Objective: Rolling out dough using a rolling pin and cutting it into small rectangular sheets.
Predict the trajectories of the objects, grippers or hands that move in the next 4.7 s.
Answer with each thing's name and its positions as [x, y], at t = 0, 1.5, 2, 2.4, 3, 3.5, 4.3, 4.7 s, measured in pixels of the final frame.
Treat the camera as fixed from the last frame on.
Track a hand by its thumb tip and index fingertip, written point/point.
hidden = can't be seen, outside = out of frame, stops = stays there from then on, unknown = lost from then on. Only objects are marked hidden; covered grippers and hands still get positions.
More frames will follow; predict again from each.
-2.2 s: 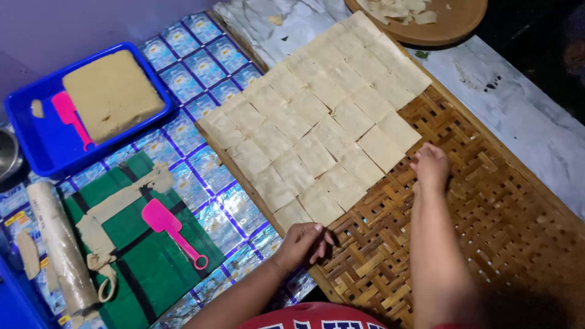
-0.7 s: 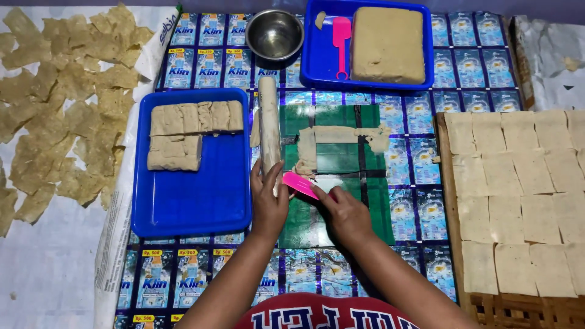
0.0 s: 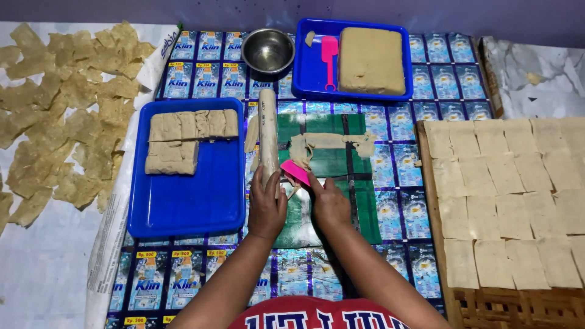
pink plastic spatula: [307, 178] [309, 199] [320, 191] [376, 155] [375, 178] [354, 158] [342, 136] [344, 131]
beige piece of dough: [322, 144] [345, 140] [345, 140] [340, 138] [343, 143] [330, 144] [331, 140] [332, 137]
left hand: [283, 188]/[280, 172] [282, 186]/[282, 170] [283, 186]/[283, 170] [286, 189]/[293, 175] [287, 197]/[297, 185] [288, 195]/[295, 184] [327, 142]/[322, 143] [325, 144]/[323, 126]
right hand: [319, 195]/[310, 175] [320, 219]/[314, 208] [331, 204]/[327, 200] [382, 166]/[384, 168] [373, 182]/[371, 185] [367, 177]/[359, 162] [335, 148]/[347, 148] [339, 146]/[344, 148]

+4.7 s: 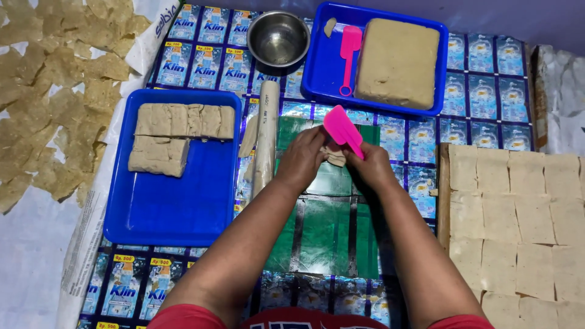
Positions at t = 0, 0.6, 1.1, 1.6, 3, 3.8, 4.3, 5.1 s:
plastic-wrapped rolling pin: [266, 136] [266, 136] [266, 134] [320, 149] [332, 159] [325, 177] [323, 185] [330, 172]
pink plastic spatula: [353, 143] [348, 152] [403, 170] [400, 174] stops
beige piece of dough: [335, 155] [336, 164] [334, 164] [334, 164] [334, 164] [326, 176] [324, 178] [329, 170]
left hand: [328, 157]/[328, 136] [335, 172]/[325, 161] [279, 169]/[265, 132] [288, 188]/[287, 156] [301, 134]/[298, 128] [295, 163]/[292, 143] [297, 184]/[290, 163] [301, 151]/[300, 133]
right hand: [345, 157]/[351, 160] [341, 167]/[344, 161] [384, 182]/[411, 173] [386, 158]/[391, 141] [364, 148]/[372, 141] [352, 166]/[359, 145] [349, 185]/[362, 160] [344, 180]/[353, 148]

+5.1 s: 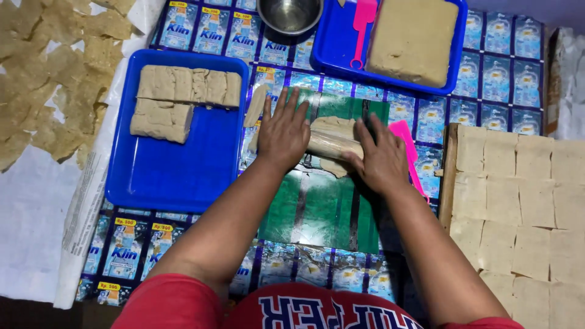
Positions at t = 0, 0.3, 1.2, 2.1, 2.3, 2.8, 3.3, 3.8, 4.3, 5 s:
plastic-wrapped rolling pin: [333, 146] [335, 176] [368, 99] [378, 118] [382, 117] [376, 118] [330, 113] [323, 114] [324, 125] [314, 155]
left hand: [306, 121]/[306, 103] [316, 163]/[308, 151] [318, 143]/[289, 113] [341, 157]/[314, 129] [331, 157]/[297, 129] [345, 150]/[320, 119] [307, 86]/[295, 55] [297, 98]/[290, 77] [299, 89]/[291, 64] [287, 143]/[282, 118]
right hand: [347, 154]/[359, 122] [360, 196]/[359, 167] [379, 148]/[397, 124] [385, 166]/[404, 142] [387, 164]/[408, 141] [381, 165]/[402, 141] [355, 134]/[357, 105] [346, 110]/[356, 86] [349, 99]/[350, 74] [337, 159]/[351, 128]

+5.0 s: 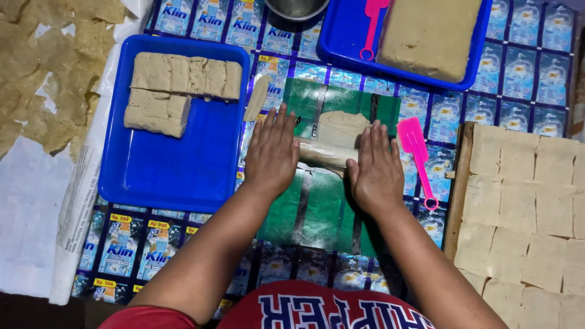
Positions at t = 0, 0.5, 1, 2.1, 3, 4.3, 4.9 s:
plastic-wrapped rolling pin: [324, 154] [323, 170] [322, 165] [334, 141] [336, 158] [346, 157] [299, 120]
pink plastic spatula: [419, 160] [419, 160] [419, 160] [419, 160] [419, 160] [422, 153] [446, 179]
left hand: [297, 141]/[293, 114] [294, 165]/[288, 137] [293, 162]/[285, 134] [307, 111]/[296, 88] [305, 152]/[300, 129] [309, 168]/[304, 140] [283, 163]/[264, 142]
right hand: [349, 160]/[366, 128] [349, 180]/[362, 151] [344, 173]/[363, 145] [364, 116]/[380, 90] [369, 157]/[388, 134] [413, 154]/[432, 143] [412, 160]/[405, 148]

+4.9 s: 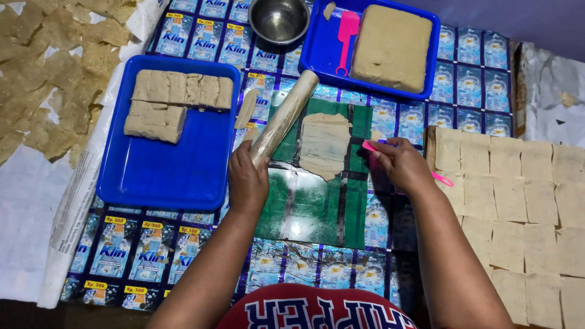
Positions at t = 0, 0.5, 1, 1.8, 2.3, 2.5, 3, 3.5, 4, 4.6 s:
pink plastic spatula: [404, 161] [401, 153] [388, 142] [342, 133] [395, 169] [389, 168] [364, 166] [349, 173] [316, 197] [291, 200]
small dough scrap: hidden hidden hidden hidden hidden hidden hidden hidden [307, 170] [278, 195]
left hand: [268, 160]/[251, 141] [267, 164]/[269, 149] [265, 164]/[267, 149] [262, 163]/[264, 147] [265, 164]/[266, 149] stops
right hand: [377, 152]/[371, 145] [373, 152]/[377, 150] [356, 141]/[362, 143] [312, 133]/[315, 133] [365, 171]/[369, 169] [360, 167]/[363, 168] [336, 169]/[335, 167] [342, 154]/[347, 158] [310, 194]/[318, 199] [282, 199]/[289, 200]

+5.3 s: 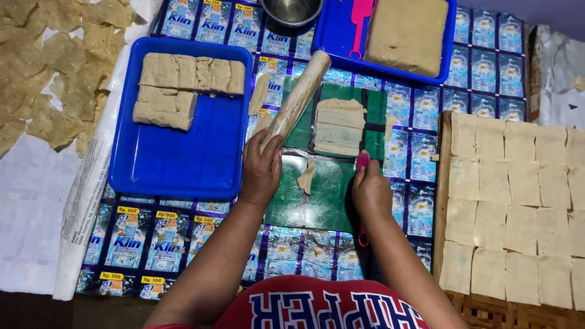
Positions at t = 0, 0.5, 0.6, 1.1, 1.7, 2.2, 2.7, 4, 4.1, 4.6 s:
pink plastic spatula: [363, 192] [362, 174] [363, 168] [364, 174] [321, 164] [319, 168] [336, 189] [337, 158] [350, 160] [372, 181]
thin rectangular dough sheet: hidden hidden hidden hidden hidden hidden hidden [339, 135] [332, 137] [326, 143]
left hand: [280, 150]/[283, 137] [281, 149]/[284, 135] [282, 149]/[284, 136] [281, 149]/[284, 135] [282, 147]/[284, 134] [281, 147]/[283, 133] [282, 151]/[284, 137] [299, 118]/[323, 128] [324, 124]/[326, 129] [320, 133]/[321, 128]
right hand: [362, 171]/[366, 173] [362, 151]/[369, 152] [362, 145]/[369, 146] [368, 148]/[373, 151] [320, 140]/[329, 143] [320, 145]/[328, 142] [328, 190]/[337, 185] [339, 170]/[341, 151] [350, 171]/[353, 154] [369, 194]/[379, 178]

